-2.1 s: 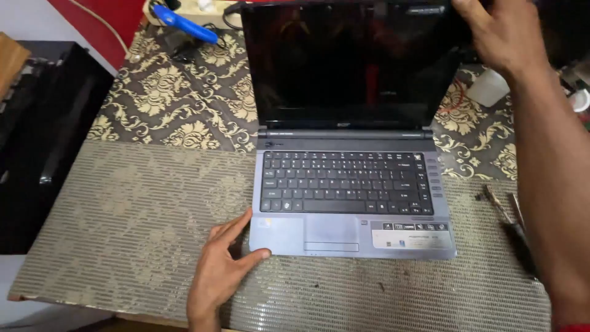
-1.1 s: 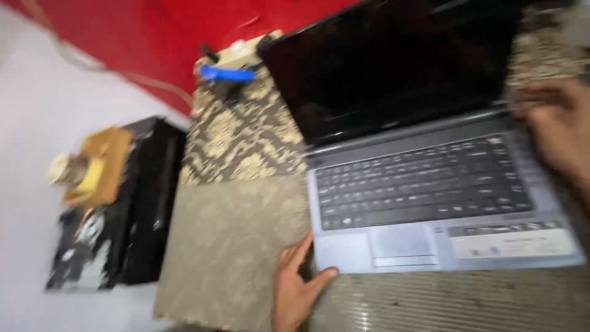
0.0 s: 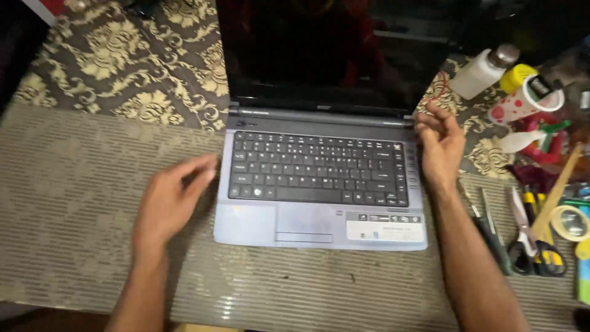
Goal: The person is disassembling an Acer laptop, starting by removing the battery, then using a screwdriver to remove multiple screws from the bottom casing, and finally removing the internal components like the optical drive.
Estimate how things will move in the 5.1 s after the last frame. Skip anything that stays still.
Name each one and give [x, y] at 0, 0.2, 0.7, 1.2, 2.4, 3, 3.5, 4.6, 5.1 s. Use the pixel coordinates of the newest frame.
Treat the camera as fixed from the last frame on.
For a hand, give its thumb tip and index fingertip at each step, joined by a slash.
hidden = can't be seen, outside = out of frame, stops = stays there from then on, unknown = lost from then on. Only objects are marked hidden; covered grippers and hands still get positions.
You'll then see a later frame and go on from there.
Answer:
Acer laptop: [321, 134] [322, 131] [319, 134] [321, 131] [325, 130] [322, 125] [321, 125] [323, 131] [324, 165]
left hand: [214, 175]/[213, 158] [227, 116]/[222, 88] [233, 114]/[229, 87] [235, 115]/[229, 88] [239, 114]/[221, 70] [237, 114]/[218, 70] [237, 114]/[217, 68] [238, 113]/[221, 68] [221, 107]/[222, 89]
right hand: [420, 128]/[428, 106] [413, 126]/[422, 103] [407, 126]/[413, 106] [413, 128]/[419, 105] [451, 58]/outside [444, 45]/outside [441, 52]/outside [424, 5]/outside [441, 104]/[428, 95]

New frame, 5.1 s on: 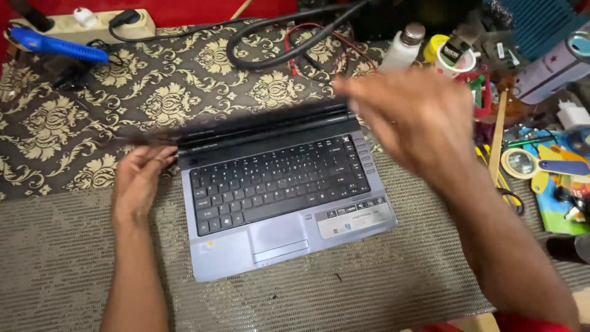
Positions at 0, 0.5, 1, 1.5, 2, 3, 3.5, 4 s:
Acer laptop: [277, 180] [285, 193] [284, 194] [283, 188] [281, 170] [287, 233] [290, 230] [281, 231]
left hand: [168, 153]/[167, 136] [170, 151]/[173, 135] [184, 164]/[179, 162] [178, 154]/[171, 141] outside/[103, 171] [113, 285]/[147, 235] [200, 263]/[195, 234] [203, 264]/[200, 237]
right hand: [352, 97]/[336, 93] [356, 237]/[346, 224] [364, 187]/[367, 168] [361, 157]/[371, 142] [390, 169]/[408, 139] [384, 262]/[391, 230] [386, 282]/[380, 243] [425, 230]/[420, 215]

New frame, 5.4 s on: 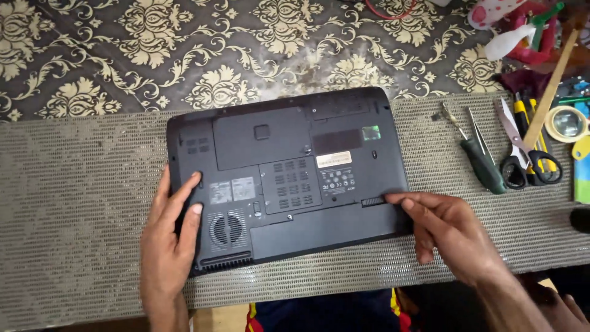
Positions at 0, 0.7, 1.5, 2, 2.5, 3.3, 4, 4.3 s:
long black laptop battery: [323, 231] [330, 228] [264, 204] [91, 195] [93, 191] [91, 193] [87, 202] [87, 202]
green-handled screwdriver: [478, 157] [478, 157] [478, 157] [478, 157] [472, 147] [433, 124] [379, 24] [357, 36]
left hand: [196, 208]/[195, 177] [323, 259]/[298, 210] [240, 228]/[231, 193] [77, 213]/[56, 197] [81, 211]/[58, 196] [74, 211]/[49, 197] [206, 131]/[207, 108] [202, 133]/[205, 109]
right hand: [407, 205]/[388, 197] [407, 206]/[388, 196] [459, 171]/[450, 165] [448, 176]/[440, 167] [467, 159]/[473, 135] [459, 127]/[439, 100] [383, 4]/outside [354, 24]/outside

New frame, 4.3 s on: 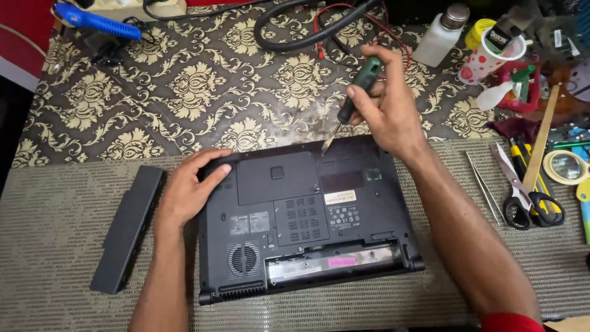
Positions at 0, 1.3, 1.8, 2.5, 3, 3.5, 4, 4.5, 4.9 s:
green-handled screwdriver: [356, 95] [330, 110] [325, 117] [335, 106] [325, 113] [328, 113] [341, 109] [337, 111] [326, 113]
right hand: [350, 89]/[366, 55] [334, 96]/[329, 72] [323, 111]/[317, 94] [316, 141]/[318, 119] [313, 144]/[316, 123] [317, 143]/[316, 121] [324, 140]/[319, 108] [321, 142]/[318, 114] [318, 146]/[323, 128]

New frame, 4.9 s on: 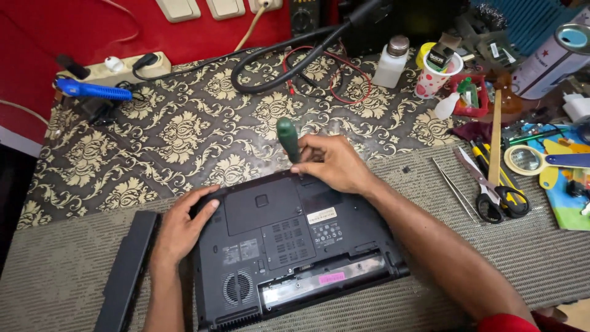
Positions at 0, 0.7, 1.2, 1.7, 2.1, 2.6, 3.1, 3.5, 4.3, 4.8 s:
green-handled screwdriver: [289, 143] [347, 89] [376, 97] [379, 96] [380, 97] [381, 97] [343, 146] [316, 159] [300, 176] [300, 182]
small black cover panel: [320, 176] [320, 176] [330, 171] [322, 168] [322, 151] [179, 183] [176, 189] stops
left hand: [218, 205]/[216, 191] [290, 190]/[292, 168] [307, 191]/[309, 178] [314, 182]/[317, 166] [320, 169]/[320, 143] [189, 191]/[173, 174] [181, 201]/[166, 184] [181, 202]/[167, 185] [303, 195]/[304, 156] [259, 210]/[251, 183]
right hand: [295, 171]/[297, 155] [332, 122]/[337, 97] [365, 115]/[372, 99] [366, 115]/[376, 101] [366, 114]/[376, 101] [365, 115]/[375, 97] [323, 173]/[329, 134] [305, 189]/[305, 156] [294, 208]/[292, 192] [297, 204]/[286, 194]

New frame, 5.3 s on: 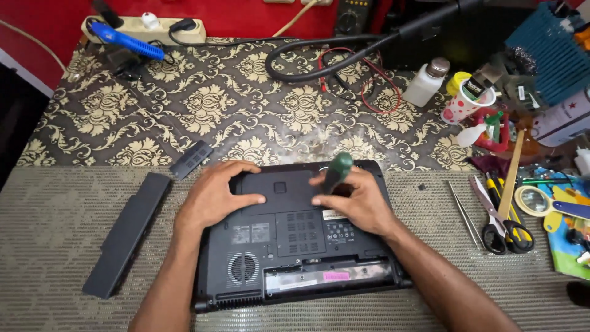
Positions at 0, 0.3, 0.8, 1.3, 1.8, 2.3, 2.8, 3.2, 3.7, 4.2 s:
green-handled screwdriver: [334, 177] [335, 177] [337, 172] [330, 166] [340, 130] [337, 130] [323, 136] [327, 130] [325, 147] [321, 146]
left hand: [262, 202]/[258, 172] [262, 203]/[259, 172] [263, 202]/[258, 172] [260, 204]/[255, 175] [260, 204]/[255, 175] [260, 205]/[255, 175] [319, 150]/[347, 104] [344, 145]/[318, 124] [276, 210]/[275, 175] [279, 209]/[277, 174]
right hand: [315, 202]/[314, 185] [316, 201]/[314, 184] [318, 199]/[314, 178] [320, 193]/[316, 166] [322, 153]/[330, 125] [320, 158]/[328, 130] [310, 162]/[314, 142] [306, 165]/[313, 158] [304, 168]/[307, 150] [311, 168]/[313, 149]

